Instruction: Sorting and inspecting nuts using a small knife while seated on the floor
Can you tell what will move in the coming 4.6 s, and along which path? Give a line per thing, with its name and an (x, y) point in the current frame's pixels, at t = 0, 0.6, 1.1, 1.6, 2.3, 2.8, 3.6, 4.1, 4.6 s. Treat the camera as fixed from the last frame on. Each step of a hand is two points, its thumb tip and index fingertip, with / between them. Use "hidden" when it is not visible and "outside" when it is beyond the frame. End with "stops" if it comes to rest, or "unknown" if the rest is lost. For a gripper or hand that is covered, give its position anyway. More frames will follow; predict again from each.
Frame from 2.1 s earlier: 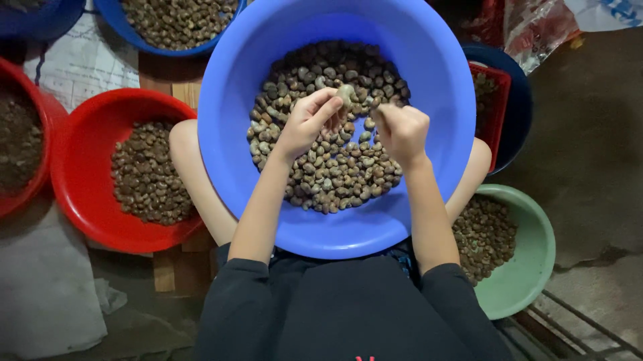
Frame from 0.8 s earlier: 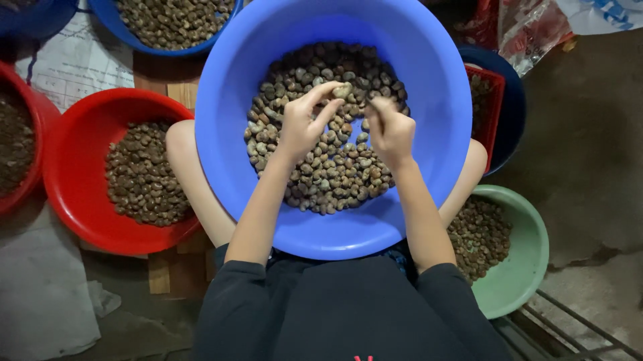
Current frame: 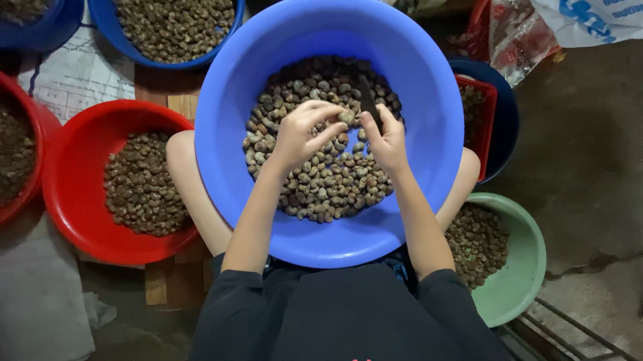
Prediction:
small dark knife: (368, 101) (355, 123) (377, 101) (500, 109) (481, 92) (461, 87) (383, 113) (377, 118) (377, 107)
pale cashew nut: (347, 117) (346, 115) (361, 119) hidden hidden hidden hidden hidden hidden
brownish cashew nut: hidden hidden hidden hidden hidden hidden (351, 107) (357, 112) (358, 121)
left hand: (343, 124)/(341, 111) (344, 122)/(351, 114) (358, 129)/(359, 116) (384, 185)/(396, 177) (342, 140)/(340, 129) (375, 123)/(374, 121) (351, 118)/(353, 107) (355, 122)/(357, 110) (355, 131)/(357, 117)
right hand: (365, 115)/(362, 122) (356, 128)/(357, 126) (355, 124)/(369, 105) (480, 101)/(520, 98) (466, 93)/(474, 87) (451, 93)/(459, 87) (386, 120)/(386, 130) (380, 119)/(378, 119) (361, 123)/(363, 120)

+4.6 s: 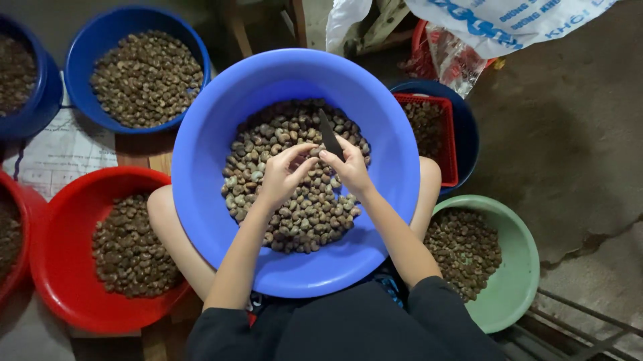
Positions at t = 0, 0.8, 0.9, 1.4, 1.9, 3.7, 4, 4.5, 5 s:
small dark knife: (330, 136) (332, 132) (331, 128) (323, 151) (327, 148) hidden (402, 62) (334, 110) (328, 139)
left hand: (315, 161)/(314, 148) (324, 163)/(321, 148) (324, 159)/(320, 143) (310, 152)/(311, 149) (314, 156)/(314, 153) (371, 205)/(376, 185) (362, 206)/(362, 200) (311, 138)/(312, 127) (300, 141)/(299, 128)
right hand: (318, 153)/(320, 149) (325, 149)/(325, 147) (329, 145)/(325, 147) (319, 154)/(315, 159) (326, 150)/(325, 154) outside (393, 72)/(385, 79) (344, 123)/(342, 117) (334, 141)/(330, 138)

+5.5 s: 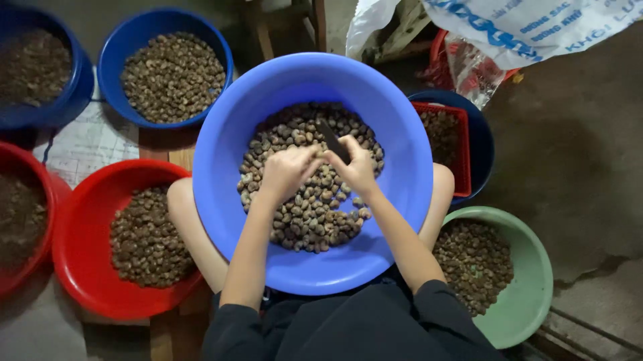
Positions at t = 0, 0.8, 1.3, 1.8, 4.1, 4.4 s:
small dark knife: (335, 142) (330, 142) (339, 141) (338, 136) hidden (355, 143)
tan cashew nut: (320, 150) (312, 144) (326, 155) (325, 152) (331, 154) (336, 154)
left hand: (319, 160)/(316, 148) (309, 146)/(317, 151) (327, 164)/(324, 159) (327, 158)/(329, 152) (331, 162)/(332, 161) (337, 163)/(334, 156)
right hand: (323, 154)/(328, 149) (333, 145)/(327, 146) (334, 145)/(334, 150) (331, 149)/(328, 150) outside (346, 155)/(346, 139)

